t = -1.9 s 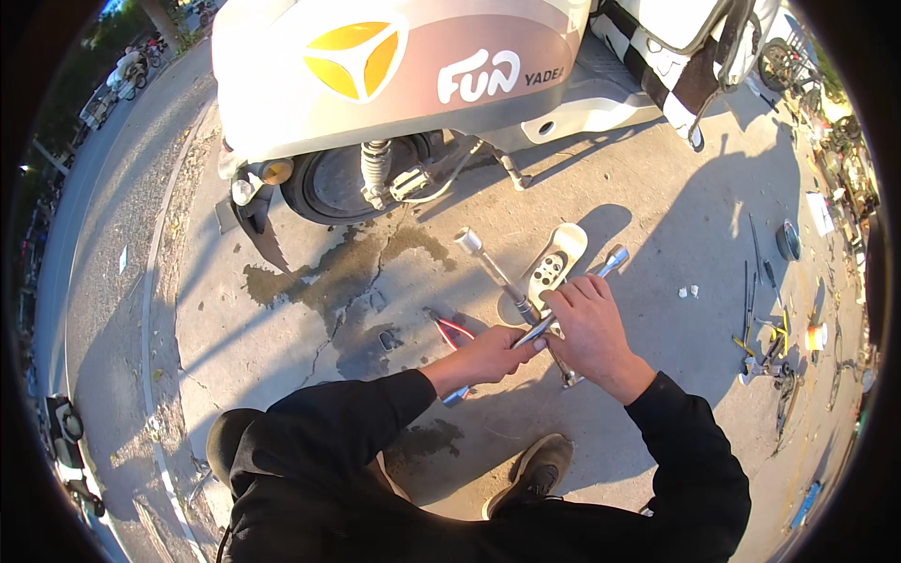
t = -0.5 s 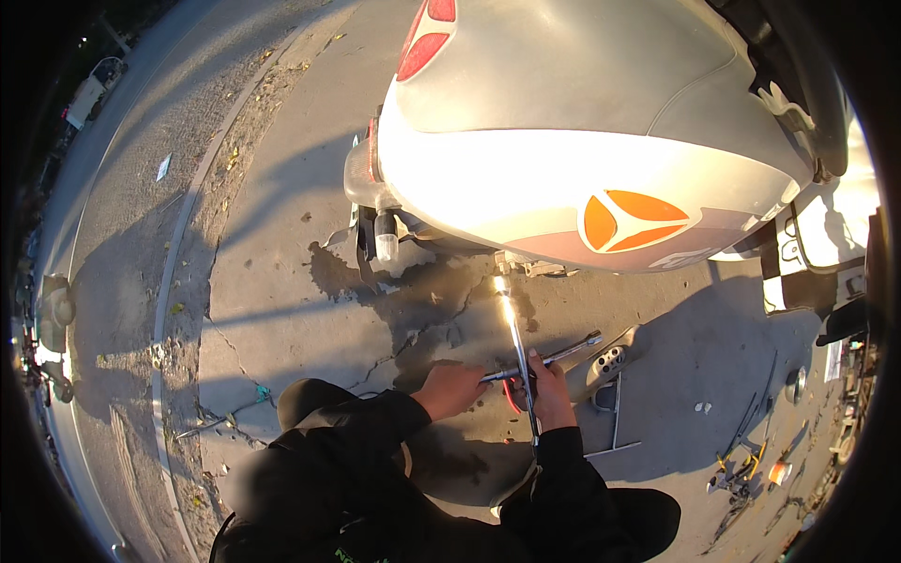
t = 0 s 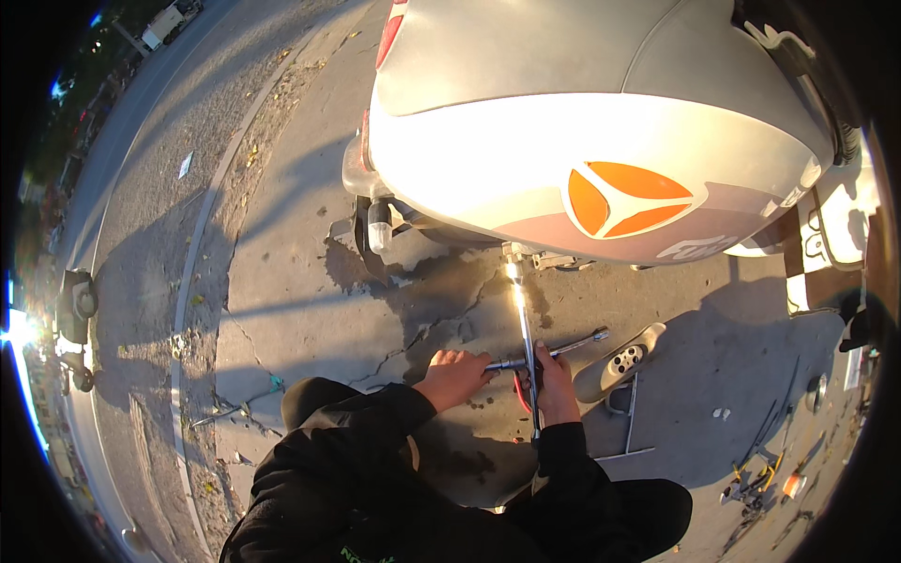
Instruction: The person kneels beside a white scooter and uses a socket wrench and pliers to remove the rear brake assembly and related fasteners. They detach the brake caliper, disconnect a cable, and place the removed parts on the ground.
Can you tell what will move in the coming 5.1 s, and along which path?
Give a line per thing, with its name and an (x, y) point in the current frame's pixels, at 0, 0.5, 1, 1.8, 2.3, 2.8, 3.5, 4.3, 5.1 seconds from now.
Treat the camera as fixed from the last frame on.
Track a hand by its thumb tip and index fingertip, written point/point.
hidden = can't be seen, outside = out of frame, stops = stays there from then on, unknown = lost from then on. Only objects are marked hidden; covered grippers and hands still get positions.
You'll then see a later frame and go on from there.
chrome four-way cross socket wrench: (531, 362) (523, 358) (534, 354) (557, 353) (559, 351) (560, 350) (541, 352) (529, 354) (508, 347)
left hand: (494, 374)/(479, 367) (480, 368)/(466, 363) (489, 370)/(473, 368) (489, 359)/(486, 362) (496, 356)/(492, 358) (508, 349)/(500, 351) (553, 350)/(543, 346) (512, 338)/(494, 335) (515, 405)/(524, 425)
right hand: (542, 340)/(532, 354) (542, 337)/(532, 352) (639, 307)/(627, 325) (646, 311)/(647, 329) (651, 310)/(649, 326) (653, 310)/(652, 330) (593, 322)/(580, 342) (439, 366)/(444, 360) (403, 324)/(423, 326)

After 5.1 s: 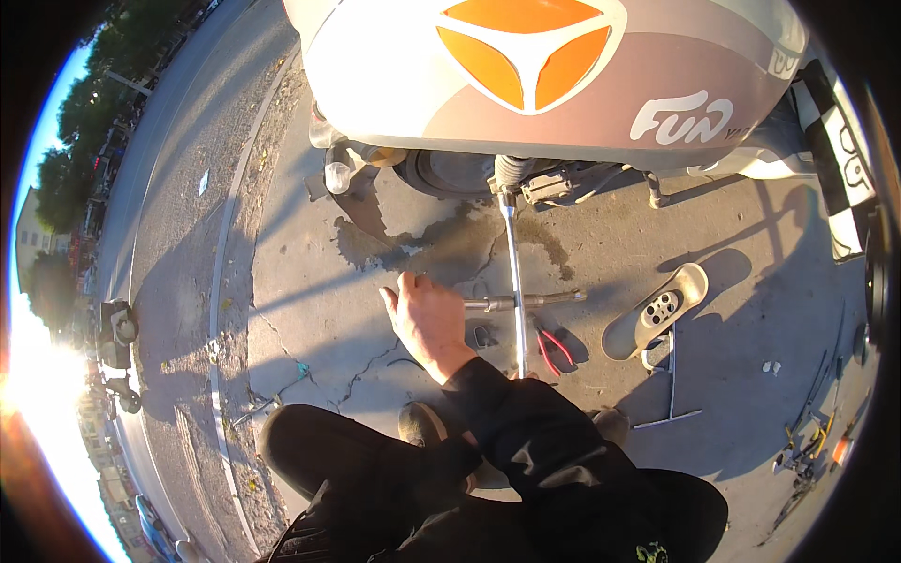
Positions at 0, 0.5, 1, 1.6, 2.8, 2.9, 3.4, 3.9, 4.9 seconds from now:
chrome four-way cross socket wrench: (518, 301) (538, 293) (537, 299) (533, 298) (523, 297) (532, 301) stops
left hand: (535, 367)/(550, 390) (554, 354)/(556, 386) (552, 350)/(568, 379) (530, 338)/(556, 348) (546, 345)/(562, 380) (551, 346)/(570, 374) (551, 346)/(566, 379) (549, 343)/(560, 380) (538, 343)/(551, 375)
right hand: (399, 285)/(420, 285) (647, 254)/(628, 252) (424, 331)/(429, 306) (404, 325)/(411, 299) (501, 264)/(494, 253) (396, 327)/(410, 299) (585, 242)/(548, 251) (670, 248)/(624, 237) (378, 353)/(377, 310)

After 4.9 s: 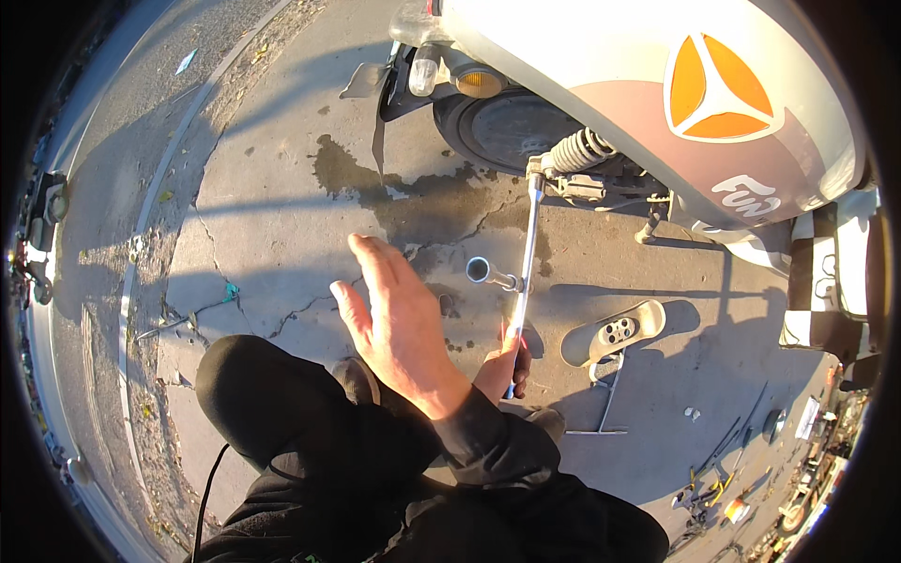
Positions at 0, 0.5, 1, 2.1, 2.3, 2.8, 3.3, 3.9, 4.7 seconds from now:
chrome four-way cross socket wrench: (521, 284) (526, 281) (521, 286) (537, 300) (526, 286) (533, 292) (521, 293) (524, 291) (502, 289)
left hand: (510, 329)/(515, 363) (516, 325)/(520, 367) (526, 341)/(530, 367) (537, 336)/(530, 348) (545, 348)/(534, 358) (538, 338)/(527, 353) (539, 334)/(526, 342) (546, 341)/(527, 344) (529, 321)/(516, 331)
right hand: (366, 296)/(382, 245) (584, 296)/(544, 292) (343, 313)/(357, 276) (560, 314)/(632, 289) (676, 334)/(670, 323) (614, 306)/(613, 261) (304, 351)/(304, 315) (657, 318)/(635, 297) (318, 335)/(318, 308)

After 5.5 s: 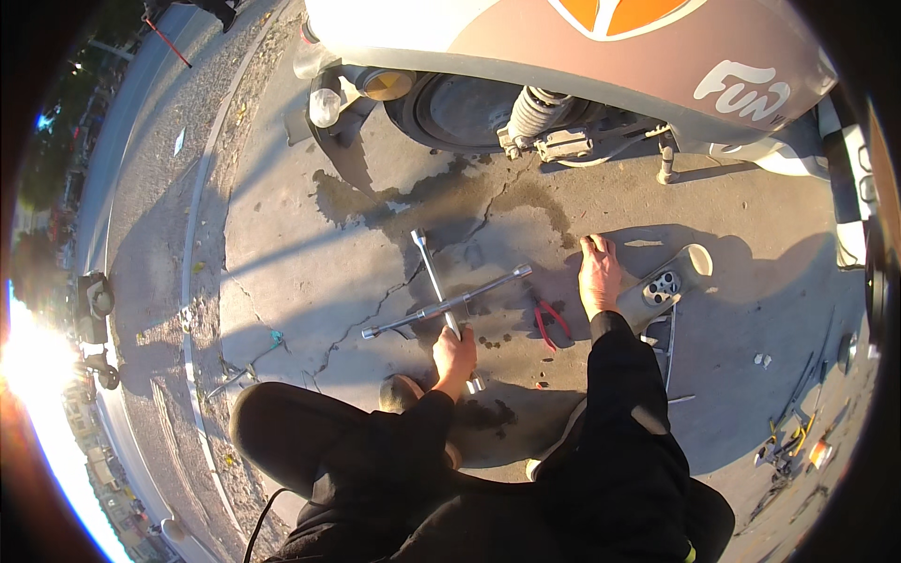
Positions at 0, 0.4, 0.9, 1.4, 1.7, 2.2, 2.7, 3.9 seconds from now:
chrome four-way cross socket wrench: (445, 305) (474, 312) stops
long chrome T-handle socket wrench: (670, 352) (670, 352) (670, 352) (664, 348) (664, 337) hidden hidden (558, 210)
left hand: (472, 323)/(464, 337) (505, 227)/(492, 223) (513, 149)/(491, 156) (508, 146)/(482, 146) (509, 141)/(485, 147) (507, 126)/(485, 127) (535, 186)/(535, 189) (576, 308)/(565, 252)
right hand: (589, 257)/(587, 241) (623, 295)/(631, 276) (534, 289)/(542, 280) (655, 388)/(674, 385) (664, 381)/(670, 384) unknown

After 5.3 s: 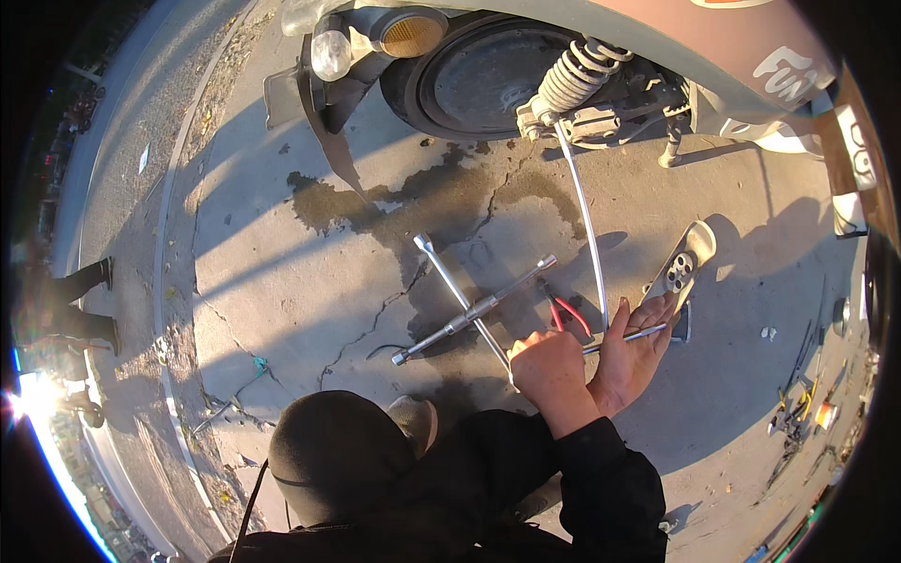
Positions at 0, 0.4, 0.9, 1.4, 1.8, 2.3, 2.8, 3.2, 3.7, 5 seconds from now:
long chrome T-handle socket wrench: (588, 232) (579, 233) (577, 230) (569, 237) (577, 237) (582, 235) (564, 228) (572, 232) (570, 228) (584, 230)
left hand: (627, 304)/(654, 314) (626, 311)/(645, 315) (600, 339)/(598, 328) (634, 340)/(626, 290) (584, 356)/(556, 351) (638, 352)/(627, 325) (597, 318)/(590, 280) (581, 335)/(554, 334) (621, 323)/(626, 290) (600, 357)/(597, 336)
right hand: (511, 350)/(529, 358) (685, 289)/(666, 279) (621, 319)/(604, 358) (665, 287)/(651, 278) (685, 286)/(664, 305) (454, 380)/(461, 349) (642, 292)/(615, 281) (669, 286)/(648, 318) (652, 303)/(657, 294) (681, 329)/(639, 316)

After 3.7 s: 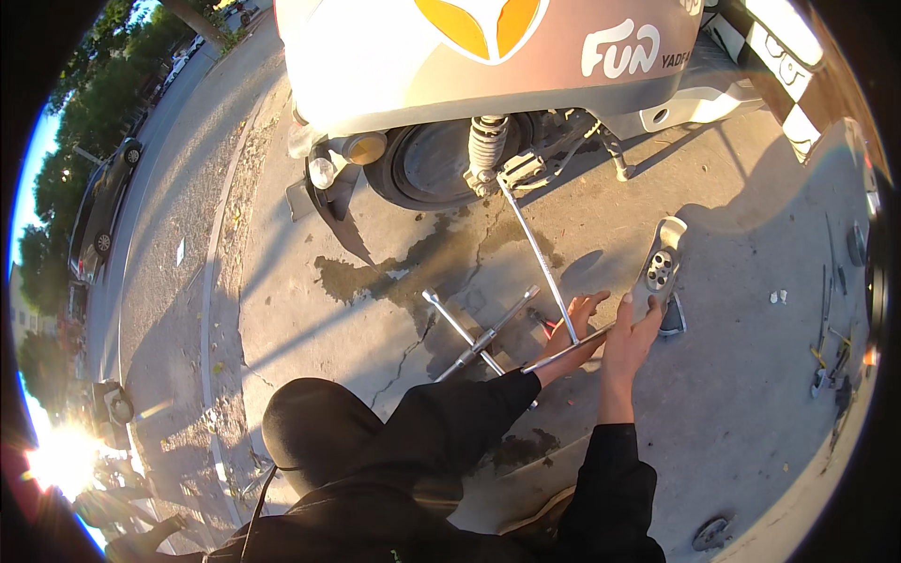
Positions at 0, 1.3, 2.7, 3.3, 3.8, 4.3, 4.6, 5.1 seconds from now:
long chrome T-handle socket wrench: (539, 258) (546, 256) (548, 262) (554, 262) (549, 265) (557, 269) (540, 270) (547, 263)
left hand: (607, 328)/(606, 298) (592, 361)/(588, 345) (529, 225)/(548, 248) (524, 216)/(544, 231) (518, 205)/(533, 225) (511, 196)/(527, 213) (509, 189)/(529, 203) (510, 184)/(517, 182)
right hand: (621, 299)/(630, 292) (643, 310)/(604, 311) (629, 338)/(622, 335) (576, 345)/(577, 330) (592, 335)/(565, 320) (573, 356)/(569, 333) (582, 350)/(569, 312) (564, 306)/(571, 301)

